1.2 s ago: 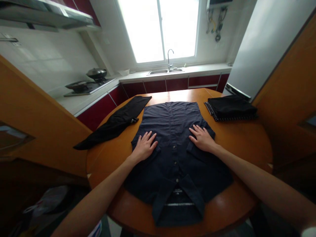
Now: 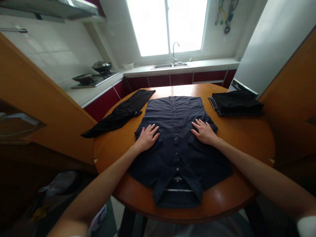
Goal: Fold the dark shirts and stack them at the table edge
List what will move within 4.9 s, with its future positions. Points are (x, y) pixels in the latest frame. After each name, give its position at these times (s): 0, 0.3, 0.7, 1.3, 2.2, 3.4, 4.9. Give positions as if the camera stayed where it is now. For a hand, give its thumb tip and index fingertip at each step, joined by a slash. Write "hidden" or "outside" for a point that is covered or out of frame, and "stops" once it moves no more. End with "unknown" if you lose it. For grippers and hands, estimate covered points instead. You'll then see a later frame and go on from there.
left hand: (159, 134)/(159, 127) (159, 134)/(159, 127) (161, 148)/(165, 135) (164, 214)/(171, 176) (162, 168)/(161, 169) (157, 173)/(157, 159) (166, 179)/(164, 158)
right hand: (191, 130)/(192, 123) (192, 129)/(192, 122) (195, 140)/(190, 127) (199, 206)/(186, 182) (195, 167)/(191, 161) (197, 168)/(192, 160) (190, 178)/(191, 158)

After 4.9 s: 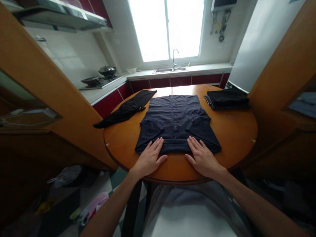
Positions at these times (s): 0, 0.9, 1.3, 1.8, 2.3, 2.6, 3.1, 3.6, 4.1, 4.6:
navy button-up shirt: (176, 126) (176, 126) (176, 126) (176, 126) (176, 125) (177, 129) (177, 125) (175, 120) stops
left hand: (167, 156)/(165, 140) (148, 152)/(164, 141) (139, 150)/(151, 141) (145, 149)/(157, 148) (150, 151)/(157, 149) (150, 157)/(157, 153) (156, 128)/(154, 132) (158, 117)/(156, 120) (156, 116)/(155, 118) (156, 114)/(156, 114)
right hand: (187, 154)/(187, 140) (203, 150)/(190, 144) (216, 147)/(203, 140) (212, 149)/(199, 149) (209, 150)/(201, 150) (216, 153)/(208, 152) (202, 124)/(201, 125) (192, 114)/(193, 115) (190, 112)/(191, 114) (191, 109)/(190, 111)

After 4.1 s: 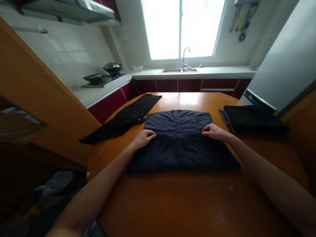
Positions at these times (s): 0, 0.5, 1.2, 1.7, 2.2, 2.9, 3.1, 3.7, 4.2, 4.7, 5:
navy button-up shirt: (180, 141) (180, 141) (181, 141) (181, 141) (183, 154) (184, 155) (183, 154) stops
left hand: (157, 135)/(157, 137) (158, 133)/(158, 131) (152, 141)/(152, 133) (135, 169)/(150, 162) (139, 164)/(144, 156) (155, 143)/(151, 145) (154, 140)/(150, 142) (154, 139)/(152, 141) (163, 145)/(166, 136) (158, 154)/(157, 140) (146, 156)/(145, 143)
right hand: (202, 134)/(203, 136) (203, 130)/(202, 131) (207, 137)/(208, 129) (229, 170)/(219, 167) (227, 163)/(223, 162) (213, 145)/(215, 148) (213, 143)/(214, 145) (213, 141)/(213, 143) (205, 142)/(202, 135) (208, 152)/(208, 139) (219, 153)/(219, 140)

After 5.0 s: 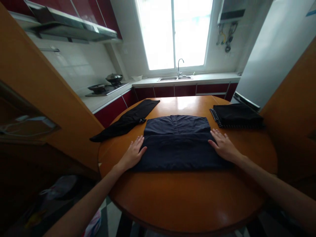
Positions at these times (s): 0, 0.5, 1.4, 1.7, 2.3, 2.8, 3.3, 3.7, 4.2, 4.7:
navy button-up shirt: (178, 143) (178, 143) (178, 152) (178, 140) stops
left hand: (148, 147)/(147, 138) (139, 170)/(147, 158) (131, 158)/(134, 156) (142, 130)/(143, 130) (147, 127)/(146, 125) (176, 140)/(176, 132) (157, 133)/(155, 128) (162, 133)/(160, 127) (163, 138)/(162, 131) (173, 142)/(172, 132)
right hand: (208, 140)/(208, 131) (219, 168)/(209, 155) (234, 143)/(232, 141) (206, 119)/(207, 118) (202, 121)/(203, 118) (176, 139)/(176, 132) (195, 128)/(198, 123) (189, 130)/(190, 122) (189, 134)/(191, 127) (186, 133)/(186, 126)

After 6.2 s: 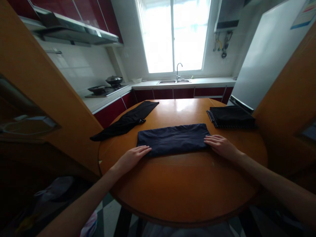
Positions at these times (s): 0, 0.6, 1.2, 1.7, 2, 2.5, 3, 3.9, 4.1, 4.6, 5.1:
left hand: (141, 154)/(152, 150) (134, 131)/(135, 129) (150, 128)/(147, 126) (177, 135)/(177, 128) (164, 132)/(161, 126) (170, 136)/(170, 129) (162, 157)/(164, 147) (183, 145)/(183, 137) (184, 148)/(184, 136) (185, 152)/(185, 141) (154, 133)/(152, 127)
right hand: (210, 145)/(203, 143) (219, 123)/(218, 123) (198, 125)/(198, 124) (176, 136)/(176, 128) (186, 129)/(188, 124) (180, 135)/(182, 127) (189, 147)/(190, 138) (200, 130)/(202, 125) (191, 133)/(190, 127) (187, 138)/(186, 131) (176, 146)/(173, 136)

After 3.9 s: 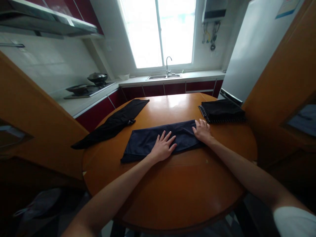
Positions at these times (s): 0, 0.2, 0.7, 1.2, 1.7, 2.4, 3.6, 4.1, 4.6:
navy button-up shirt: (168, 139) (168, 139) (168, 139) (168, 139) (165, 141) (167, 141) (185, 132) (188, 132) (189, 134)
left hand: (176, 145)/(176, 136) (178, 148)/(177, 135) (178, 152)/(178, 140) (145, 135)/(143, 128) (138, 141)/(133, 134) (138, 144)/(138, 139) (196, 128)/(193, 118) (181, 121)/(187, 117) (189, 127)/(191, 123)
right hand: (193, 127)/(195, 121) (183, 132)/(182, 125) (180, 136)/(179, 129) (168, 147)/(165, 137) (163, 164)/(157, 151) (163, 160)/(158, 149) (192, 117)/(186, 122) (194, 124)/(192, 122) (200, 128)/(197, 127)

